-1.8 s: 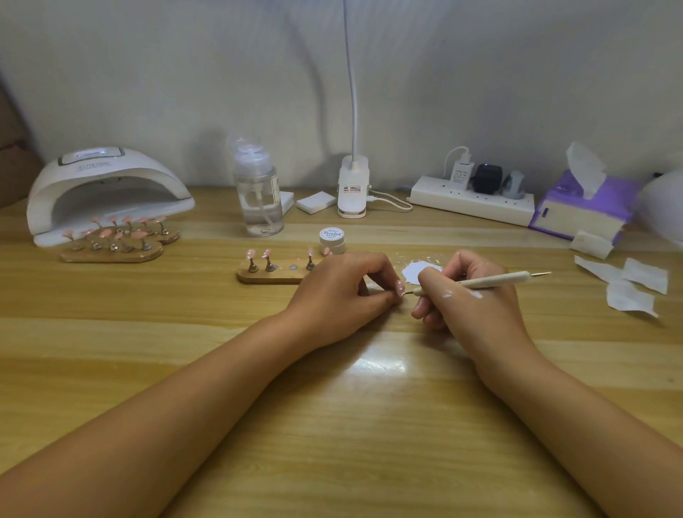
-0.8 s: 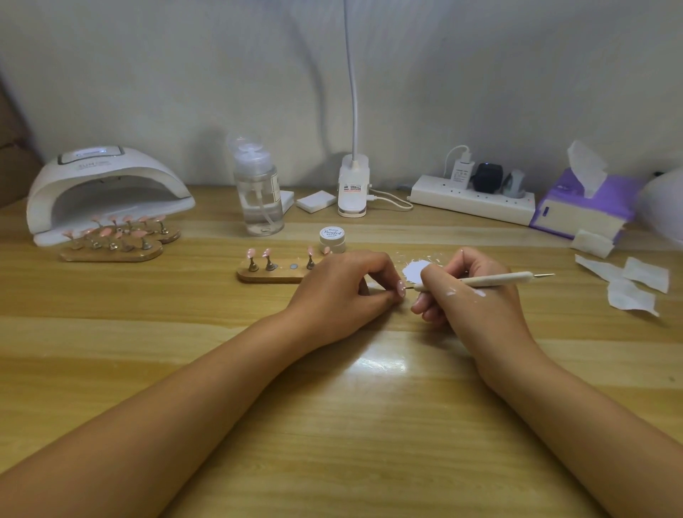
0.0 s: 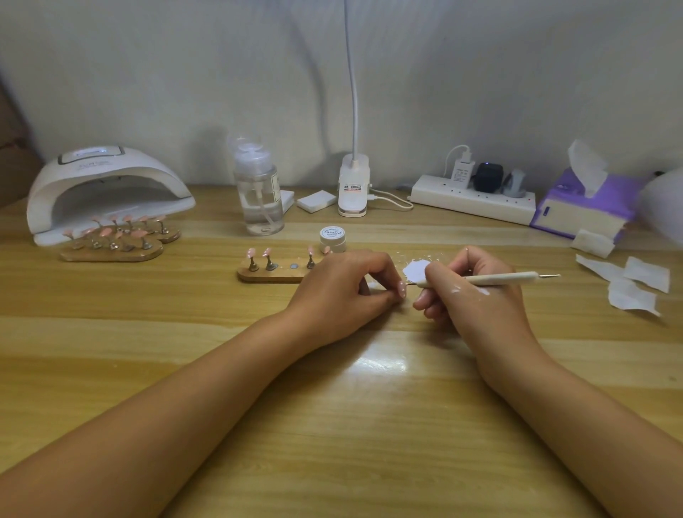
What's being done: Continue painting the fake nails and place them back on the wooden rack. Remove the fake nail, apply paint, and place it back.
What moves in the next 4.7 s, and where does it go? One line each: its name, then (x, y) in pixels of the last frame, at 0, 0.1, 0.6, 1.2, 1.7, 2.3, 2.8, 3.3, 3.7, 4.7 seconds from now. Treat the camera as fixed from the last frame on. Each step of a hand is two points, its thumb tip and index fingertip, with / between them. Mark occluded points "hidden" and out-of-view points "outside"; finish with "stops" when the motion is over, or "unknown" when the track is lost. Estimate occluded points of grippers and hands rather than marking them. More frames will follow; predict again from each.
white dotting pen: (485, 280) (483, 280) (479, 281) (513, 278) (514, 278) (506, 279) (502, 279) (503, 279) (503, 279) (469, 273)
pink fake nail on metal stand: (401, 289) (402, 289) (403, 291) (399, 284) (321, 189) (284, 253) stops
pink fake nail on metal stand: (311, 257) (311, 257) (311, 257) (311, 257) (311, 257) (311, 257) (311, 257) (311, 257) (310, 257) (361, 228)
left hand: (398, 295)/(401, 293) (398, 294)/(400, 293) (398, 293)/(398, 292) (397, 288)/(402, 287) (332, 201)/(330, 197) (294, 254)/(289, 253) (297, 255)/(290, 252) (311, 257)/(307, 241) (320, 257)/(311, 252) (362, 239)/(362, 233)
right hand: (425, 269)/(442, 280) (424, 267)/(439, 279) (422, 266)/(438, 280) (465, 228)/(476, 255) (462, 232)/(476, 260) (451, 240)/(465, 267) (450, 242)/(462, 269) (450, 241)/(465, 268) (446, 234)/(458, 258) (427, 243)/(423, 253)

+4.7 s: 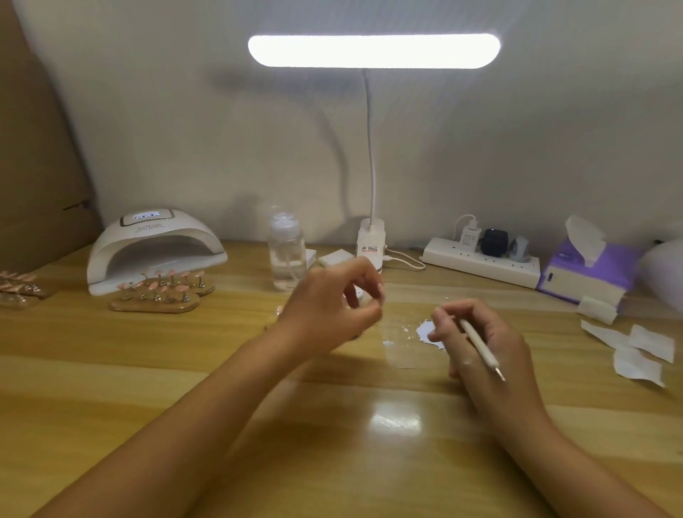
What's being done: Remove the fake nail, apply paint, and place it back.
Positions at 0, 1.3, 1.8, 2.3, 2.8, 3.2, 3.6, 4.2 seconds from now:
white dotting pen: (477, 341) (458, 347) (465, 344) (486, 341) (468, 349) (461, 355) (462, 352) (459, 341)
pink fake nail on metal stand: (380, 295) (411, 321) (420, 328) (424, 335) (418, 326) (413, 325) stops
left hand: (380, 304)/(381, 299) (404, 322)/(418, 327) (409, 328)/(429, 334) (414, 335)/(428, 344) (408, 328)/(427, 330) (404, 325)/(422, 327) stops
right hand: (439, 311)/(435, 320) (423, 328)/(411, 319) (431, 319)/(425, 323) (445, 315)/(442, 321) (428, 322)/(422, 326) (420, 328)/(417, 325) (419, 331)/(418, 322) (415, 333)/(423, 313)

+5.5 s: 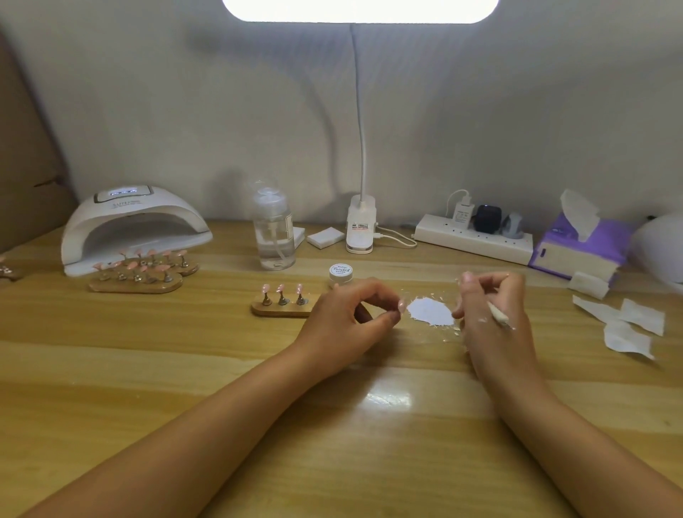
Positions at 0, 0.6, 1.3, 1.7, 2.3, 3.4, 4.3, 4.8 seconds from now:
white dotting pen: (492, 310) (477, 314) (478, 316) (477, 313) (478, 317) (475, 319) (496, 315) (481, 314)
pink fake nail on metal stand: (400, 307) (402, 324) (401, 325) (398, 320) (402, 324) stops
left hand: (399, 311)/(405, 308) (395, 329)/(407, 330) (397, 329)/(407, 330) (400, 322)/(407, 326) (400, 330)/(407, 327) (398, 333)/(406, 330) stops
right hand: (468, 270)/(466, 283) (448, 302)/(461, 315) (448, 300)/(461, 313) (450, 283)/(461, 302) (426, 300)/(440, 309) (426, 308)/(439, 320) (445, 274)/(458, 296) (446, 300)/(462, 315)

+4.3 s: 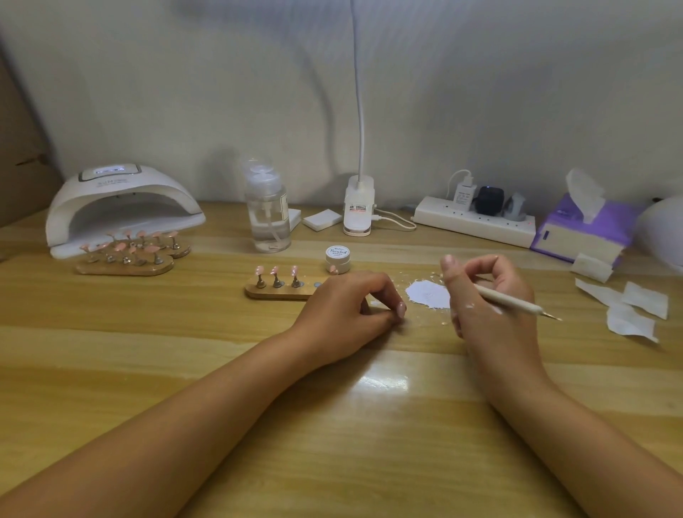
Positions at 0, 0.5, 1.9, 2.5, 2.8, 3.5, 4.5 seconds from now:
white dotting pen: (498, 297) (482, 297) (472, 308) (479, 306) stops
right hand: (446, 254)/(460, 277) (446, 282)/(462, 298) (420, 296)/(433, 305) (425, 290)/(439, 301) (424, 296)/(444, 307) (419, 297)/(438, 307) (421, 295)/(443, 309)

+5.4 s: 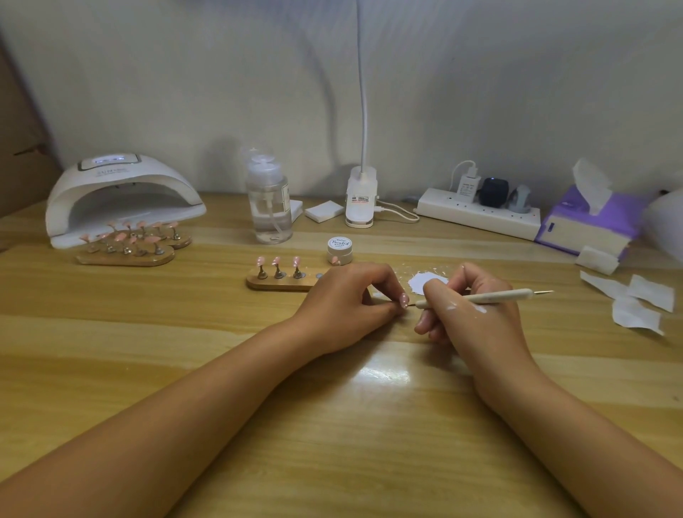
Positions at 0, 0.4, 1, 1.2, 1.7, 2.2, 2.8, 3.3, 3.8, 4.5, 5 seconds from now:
white dotting pen: (480, 298) (480, 299) (506, 279) (503, 278) (504, 282) (479, 298) stops
right hand: (426, 294)/(444, 304) (427, 295)/(446, 304) (467, 240)/(475, 258) (471, 270)/(482, 273) (471, 241)/(478, 251) (426, 288)/(448, 299) (429, 287)/(448, 299) (431, 283)/(447, 296) (427, 285)/(444, 297) (428, 282)/(443, 295) (431, 285)/(453, 299)

